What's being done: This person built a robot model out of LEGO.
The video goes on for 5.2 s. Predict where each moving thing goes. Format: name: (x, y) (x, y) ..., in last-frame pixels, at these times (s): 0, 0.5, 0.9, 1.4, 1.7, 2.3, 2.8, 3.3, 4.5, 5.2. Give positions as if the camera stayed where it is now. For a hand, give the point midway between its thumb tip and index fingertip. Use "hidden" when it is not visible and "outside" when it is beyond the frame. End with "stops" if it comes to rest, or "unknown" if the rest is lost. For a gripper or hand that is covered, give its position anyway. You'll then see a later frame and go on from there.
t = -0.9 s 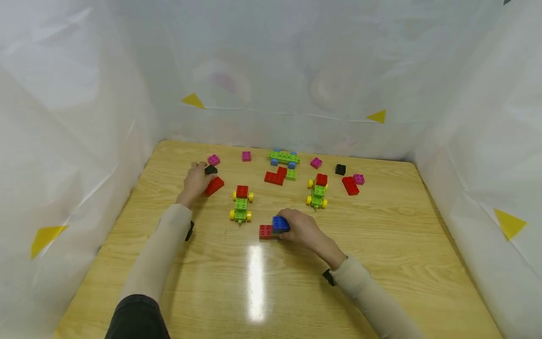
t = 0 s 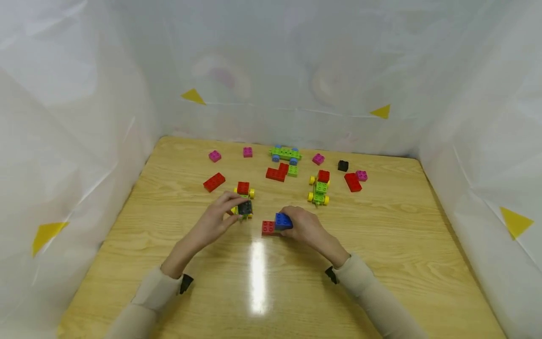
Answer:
small black square brick: (245, 208) (260, 225) (263, 226) (263, 225) (263, 225) (264, 225) (264, 225) (264, 222) hidden hidden
left hand: (246, 209) (262, 226) (265, 225) (266, 225) (265, 225) (269, 226) (269, 227) (271, 226) (288, 222) (290, 225)
right hand: (282, 226) (282, 226) (283, 226) (282, 225) (282, 225) (283, 226) (283, 226) (282, 222) (344, 167) (344, 160)

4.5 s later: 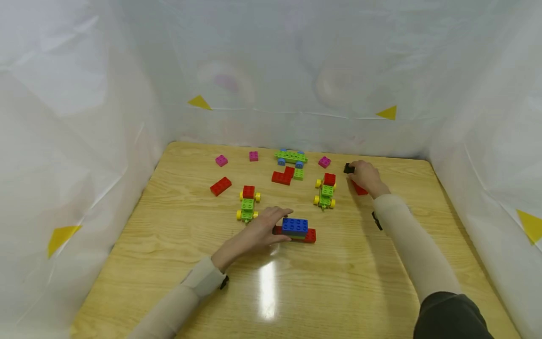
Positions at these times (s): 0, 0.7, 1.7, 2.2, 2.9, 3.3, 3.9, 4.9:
small black square brick: (349, 169) (350, 162) (315, 233) (314, 235) (313, 235) hidden hidden hidden
left hand: (293, 226) (295, 229) (294, 229) (294, 229) (292, 228) (292, 228) (283, 215) (256, 192)
right hand: (351, 170) (350, 163) (315, 235) (314, 237) (311, 237) (293, 228) stops

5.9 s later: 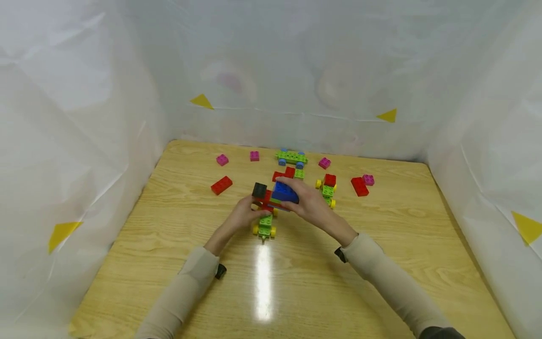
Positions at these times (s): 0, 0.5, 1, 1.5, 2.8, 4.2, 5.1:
blue, green and red brick assembly: (285, 195) (281, 196) (287, 197) (286, 200) (283, 199) (272, 202) (271, 203)
right hand: (281, 192) (276, 194) (282, 195) (280, 199) (275, 197) (272, 204) (271, 203)

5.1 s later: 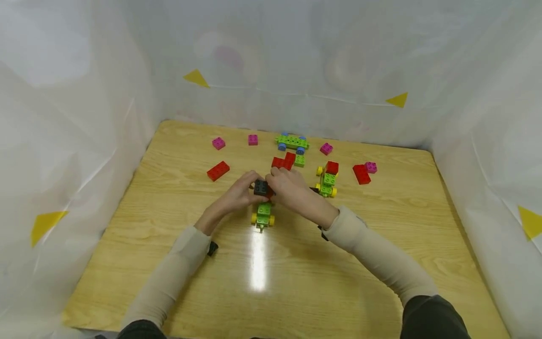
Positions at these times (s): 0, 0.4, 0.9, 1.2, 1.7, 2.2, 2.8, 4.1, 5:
blue, green and red brick assembly: (271, 192) (285, 186) (284, 186) (284, 186) (283, 185) (282, 184) (286, 186) stops
green car base with yellow wheels and red brick: (329, 180) (329, 180) (329, 180) (333, 182) (322, 202) (311, 210) (305, 213) stops
right hand: (271, 192) (298, 159) (338, 162) (333, 170) (320, 189) (310, 195) (305, 193) (304, 197) (305, 199)

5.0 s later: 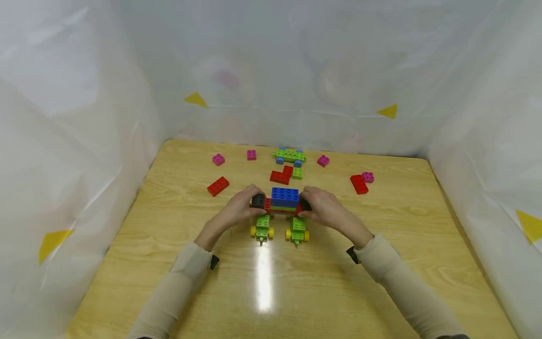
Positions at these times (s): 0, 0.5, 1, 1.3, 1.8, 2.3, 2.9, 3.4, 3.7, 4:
red rectangular brick: (359, 185) (359, 185) (359, 185) (359, 185) (359, 185) (358, 180) (358, 180) (356, 183) (350, 180) (342, 177)
right hand: (302, 211) (300, 209) (299, 210) (300, 209) (309, 200) (357, 175) (360, 179) (360, 181) (353, 180) (343, 177)

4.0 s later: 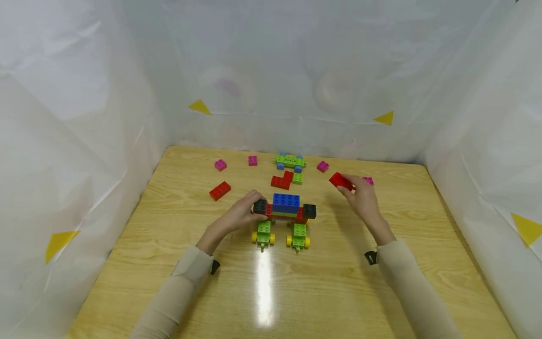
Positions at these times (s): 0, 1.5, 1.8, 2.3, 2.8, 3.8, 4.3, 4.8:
red rectangular brick: (341, 182) (300, 198) stops
left hand: (270, 211) (269, 211) (270, 211) (269, 211) (270, 211) (236, 194) (222, 191) (224, 189)
right hand: (342, 182) (298, 199) (298, 199) (298, 199) (298, 201) stops

